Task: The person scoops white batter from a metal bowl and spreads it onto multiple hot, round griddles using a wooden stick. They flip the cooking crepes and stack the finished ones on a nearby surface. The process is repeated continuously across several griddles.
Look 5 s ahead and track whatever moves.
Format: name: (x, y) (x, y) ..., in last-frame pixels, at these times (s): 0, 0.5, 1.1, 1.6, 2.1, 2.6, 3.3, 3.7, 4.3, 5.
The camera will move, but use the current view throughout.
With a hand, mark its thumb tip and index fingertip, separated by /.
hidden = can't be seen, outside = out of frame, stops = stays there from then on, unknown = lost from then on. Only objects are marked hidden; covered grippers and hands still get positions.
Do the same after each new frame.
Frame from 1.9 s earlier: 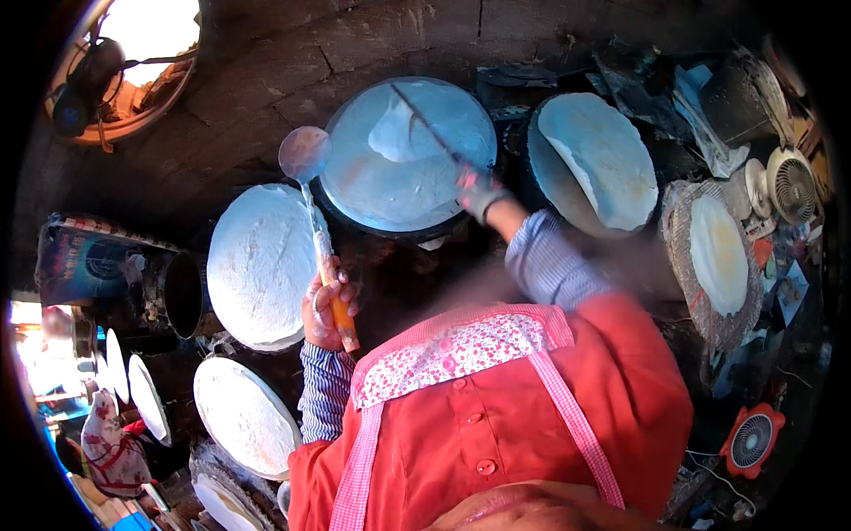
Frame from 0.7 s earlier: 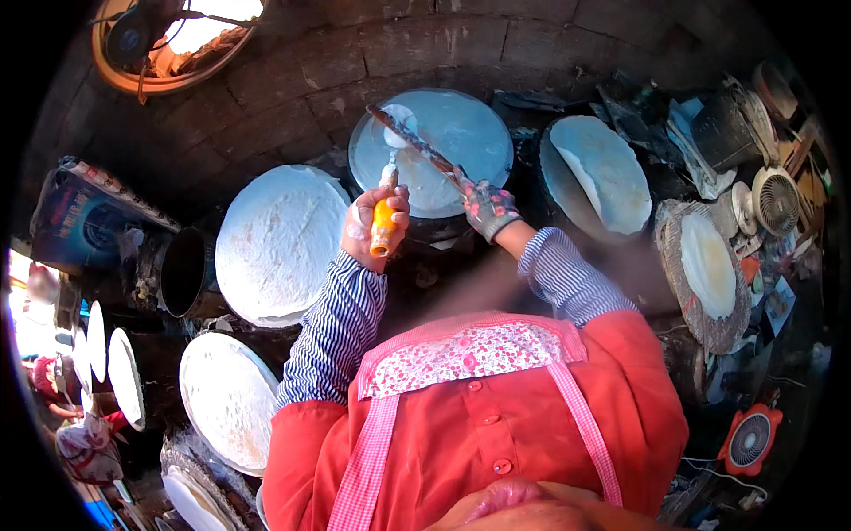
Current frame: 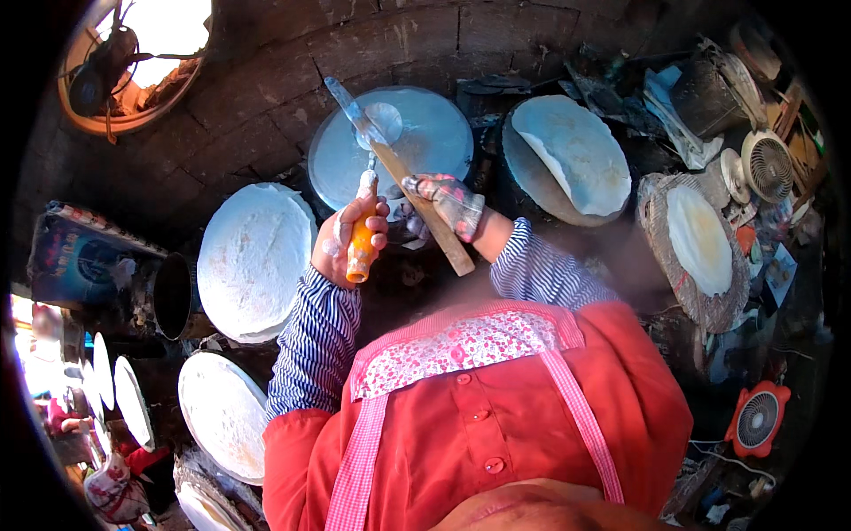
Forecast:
metal ladle with orange handle: (368, 186) (414, 178) (369, 171) (403, 163) (390, 190) (357, 174) (223, 444) outside (391, 509) (396, 512)
long flat wooden stick: (399, 174) (437, 196) (358, 205) (418, 192) (439, 191) (472, 182) (397, 155) (343, 265) (387, 521) (402, 496)
thin round crepe: (572, 155) (572, 155) (632, 123) (700, 240) stops
thin round crepe: (258, 262) (258, 262) (258, 262) (258, 262) (258, 262) (258, 262) (258, 262) (258, 262) (258, 262) (202, 192)
left hand: (363, 193)/(378, 198) (409, 180)/(418, 180) (349, 172)/(361, 163) (385, 168)/(377, 175) (393, 191)/(396, 194) (357, 191)/(371, 188) (281, 502)/(252, 444) outside (394, 508)/(400, 504) (397, 510)/(400, 507)
right hand: (413, 182)/(401, 191) (449, 210)/(446, 201) (654, 132)/(656, 127) (708, 295)/(715, 294) (434, 188)/(425, 208) (484, 208)/(480, 207) (449, 187)/(436, 166) (432, 267)/(403, 261) (386, 494)/(372, 490) (209, 176)/(214, 168)

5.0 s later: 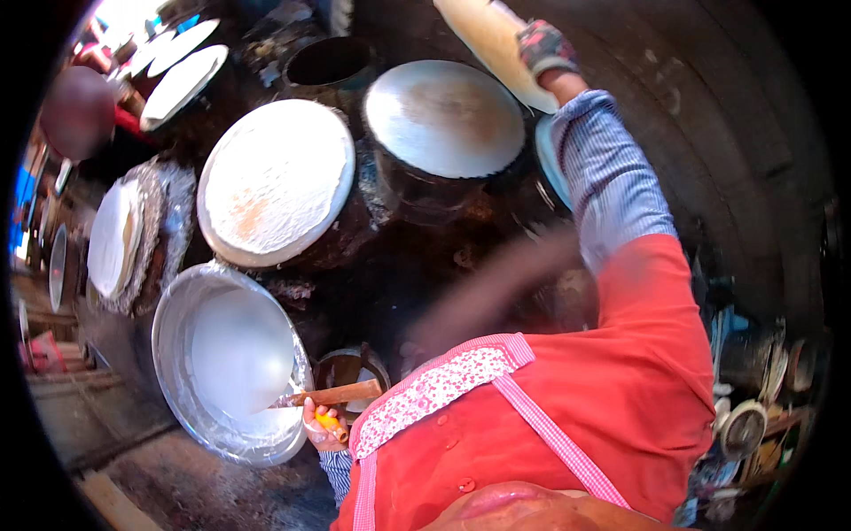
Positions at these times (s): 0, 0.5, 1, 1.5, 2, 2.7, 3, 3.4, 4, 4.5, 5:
metal ladle with orange handle: (303, 405) (293, 405) (298, 406) (304, 408) (300, 405) (298, 399) (298, 397) (296, 402) (284, 388) (290, 410) (307, 405)
long flat wooden stick: (326, 396) (305, 381) (321, 360) (315, 397) (317, 418) (316, 409) (316, 404) (308, 403) (293, 399) (309, 398) (325, 397)
thin round crepe: (492, 42) (718, 296) (667, 420) (690, 413) (690, 413) (690, 413) (690, 413) (690, 413) (690, 413) hidden hidden
thin round crepe: (277, 179) (277, 179) (277, 179) (277, 179) (277, 179) (268, 188) (251, 177) (445, 200) (734, 350) (681, 402) hidden
left hand: (306, 405)/(314, 404) (312, 339)/(320, 341) (355, 289)/(359, 292) (297, 394)/(297, 397) (302, 414)/(308, 409) (302, 408)/(307, 401) (300, 402)/(308, 399) (293, 397)/(296, 400) (314, 311)/(320, 314) (300, 342)/(308, 347) (311, 399)/(312, 401)
right hand: (521, 45)/(524, 45) (755, 332)/(750, 329) (638, 459)/(641, 458) (669, 347)/(675, 338) (308, 142)/(300, 127) (263, 115)/(263, 108) (248, 103)/(251, 97) (592, 122)/(572, 88) (727, 393)/(736, 379) (670, 424)/(676, 416) (413, 390)/(405, 378)

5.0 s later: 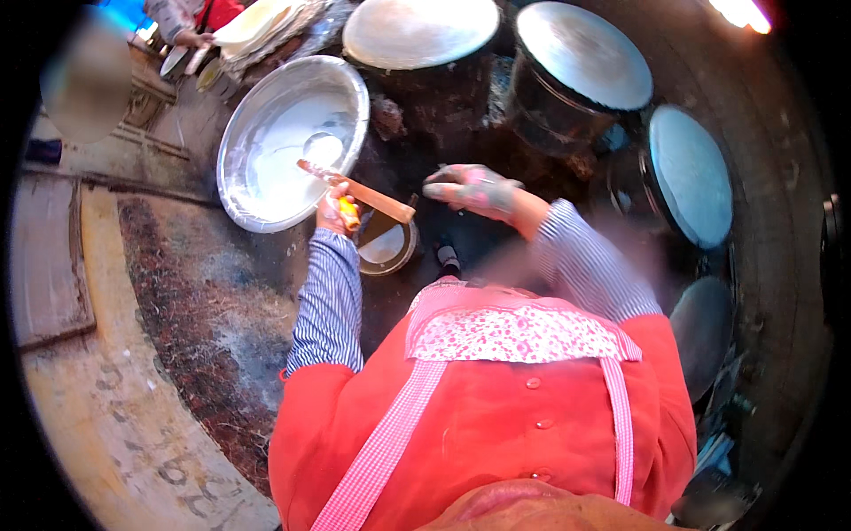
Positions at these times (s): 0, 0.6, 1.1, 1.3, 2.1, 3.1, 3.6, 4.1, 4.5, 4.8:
metal ladle with orange handle: (336, 186) (341, 175) (338, 177) (337, 178) (324, 194) (280, 190) (304, 210) (316, 177) (329, 170) (338, 172)
long flat wooden stick: (356, 191) (479, 38) (506, 14) (512, 26) (454, 185) (460, 148) (477, 137) (477, 148) (437, 81) (375, 70)
left hand: (344, 182)/(344, 186) (353, 191)/(354, 196) (349, 188)/(350, 193) (342, 187)/(348, 191) (339, 205)/(339, 209) (298, 215)/(294, 218) (312, 230)/(310, 235) (300, 215)/(297, 211) (330, 178)/(331, 186) (334, 175)/(344, 178)
right hand: (432, 194)/(434, 194) (511, 89)/(508, 68) (525, 62)/(524, 42) (526, 60)/(528, 42) (496, 175)/(498, 177) (516, 159)/(515, 157) (528, 155)/(528, 154) (535, 164)/(533, 165) (512, 61)/(492, 54) (400, 56)/(400, 55)

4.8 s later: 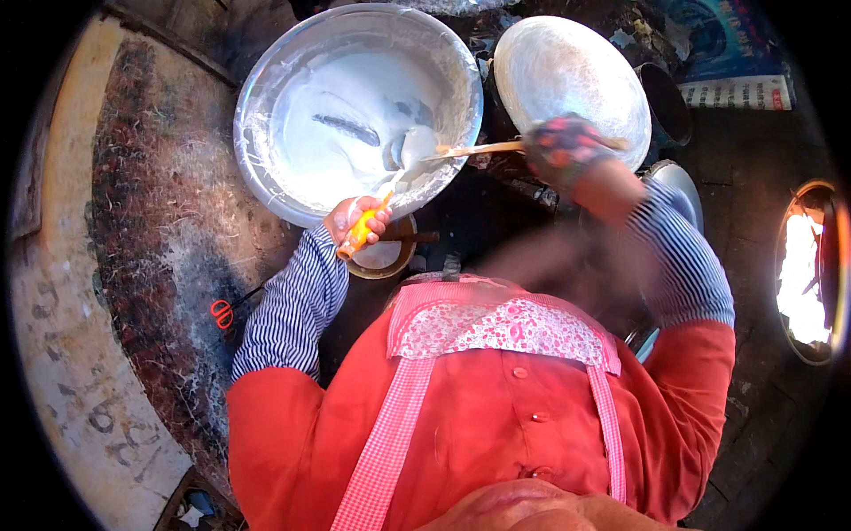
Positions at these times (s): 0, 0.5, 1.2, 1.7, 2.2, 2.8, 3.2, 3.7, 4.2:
metal ladle with orange handle: (386, 199) (308, 175) (358, 180) (330, 153) (282, 156) (329, 144) (696, 221) (689, 269) (685, 221)
long flat wooden stick: (512, 146) (528, 64) (553, 106) (549, 116) (538, 132) (614, 243) (664, 348) (660, 367) (663, 319)
left hand: (380, 200)/(389, 211) (316, 233)/(336, 223) (342, 209)/(365, 210) (322, 165)/(338, 171) (266, 204)/(296, 199) (303, 166)/(326, 177) (679, 212)/(673, 231) (678, 271)/(673, 269) (669, 205)/(680, 204)
right hand: (551, 162)/(549, 156) (636, 146)/(626, 108) (596, 180)/(589, 152) (556, 215)/(558, 192) (542, 225)/(544, 207) (590, 279)/(584, 277) (638, 361)/(641, 350) (637, 377)/(637, 370) (646, 330)/(648, 325)

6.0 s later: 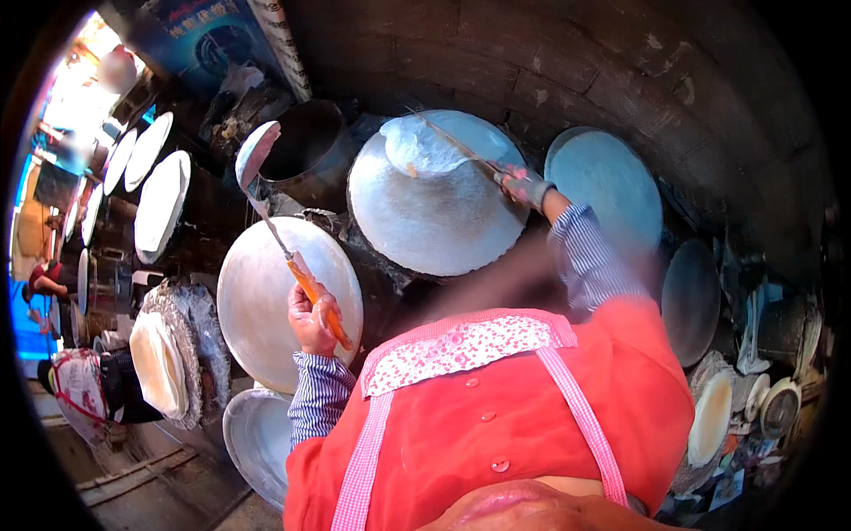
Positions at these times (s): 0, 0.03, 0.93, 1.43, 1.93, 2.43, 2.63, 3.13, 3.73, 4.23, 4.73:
metal ladle with orange handle: (289, 255) (286, 256) (280, 324) (296, 376) (308, 403) (299, 402) (307, 408) (315, 412) (305, 363) (312, 347) (325, 331)
long flat wooden stick: (465, 150) (459, 148) (436, 140) (450, 157) (465, 170) (418, 182) (448, 170) (456, 181) (474, 182) (468, 249) (475, 271)
left hand: (327, 296)/(314, 279) (324, 298)/(311, 282) (324, 344)/(305, 334) (350, 380)/(329, 378) (361, 401)/(342, 401) (354, 401)/(338, 404) (357, 404)/(341, 407) (365, 411)/(351, 413) (351, 378)/(331, 371) (355, 376)/(340, 361) (363, 365)/(351, 350)
right hand: (499, 181)/(491, 173) (498, 183)/(489, 174) (483, 148)/(466, 143) (507, 148)/(489, 144) (513, 130)/(498, 134) (462, 130)/(455, 135) (482, 115)/(473, 119) (498, 120)/(491, 123) (542, 224)/(521, 210) (511, 307)/(504, 276) (528, 315)/(519, 294)

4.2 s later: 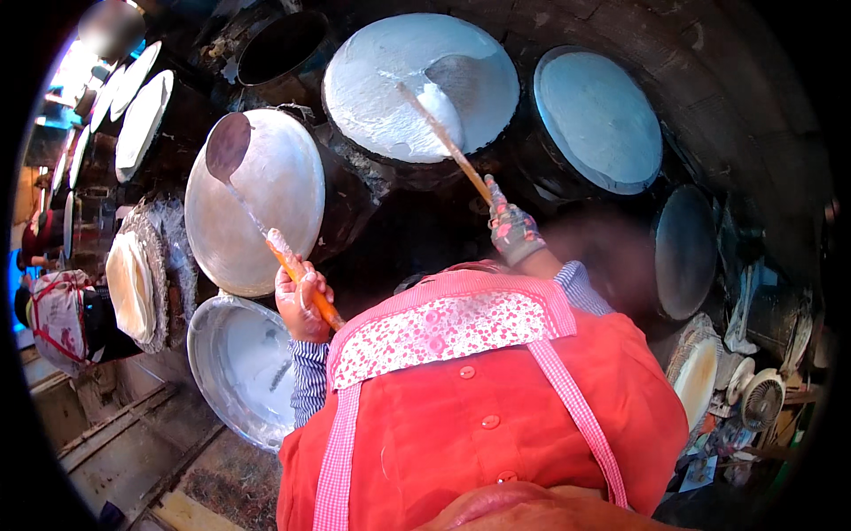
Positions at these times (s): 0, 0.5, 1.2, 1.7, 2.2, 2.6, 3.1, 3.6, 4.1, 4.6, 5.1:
metal ladle with orange handle: (270, 238) (284, 218) (454, 114) (394, 90) (294, 165) (288, 178) (293, 179) (333, 124) (342, 142) (240, 229) (205, 242)
long flat wooden stick: (452, 147) (459, 174) (516, 28) (488, 94) (498, 81) (494, 116) (460, 96) (473, 101) (373, 111) (280, 180) (286, 204)
left hand: (313, 272)/(299, 256) (322, 258)/(312, 242) (447, 153)/(445, 147) (404, 134)/(404, 122) (312, 217)/(315, 196) (307, 226)/(310, 206) (307, 227)/(311, 209) (345, 169)/(342, 155) (343, 178)/(362, 166) (262, 259)/(260, 246) (221, 289)/(200, 276)
right hand: (496, 215)/(491, 180) (515, 229)/(506, 204) (555, 75)/(545, 69) (524, 155)/(519, 135) (525, 134)/(517, 116) (509, 183)/(510, 158) (477, 147)/(477, 124) (509, 156)/(495, 135) (387, 165)/(378, 146) (319, 216)/(301, 186) (353, 219)/(332, 200)

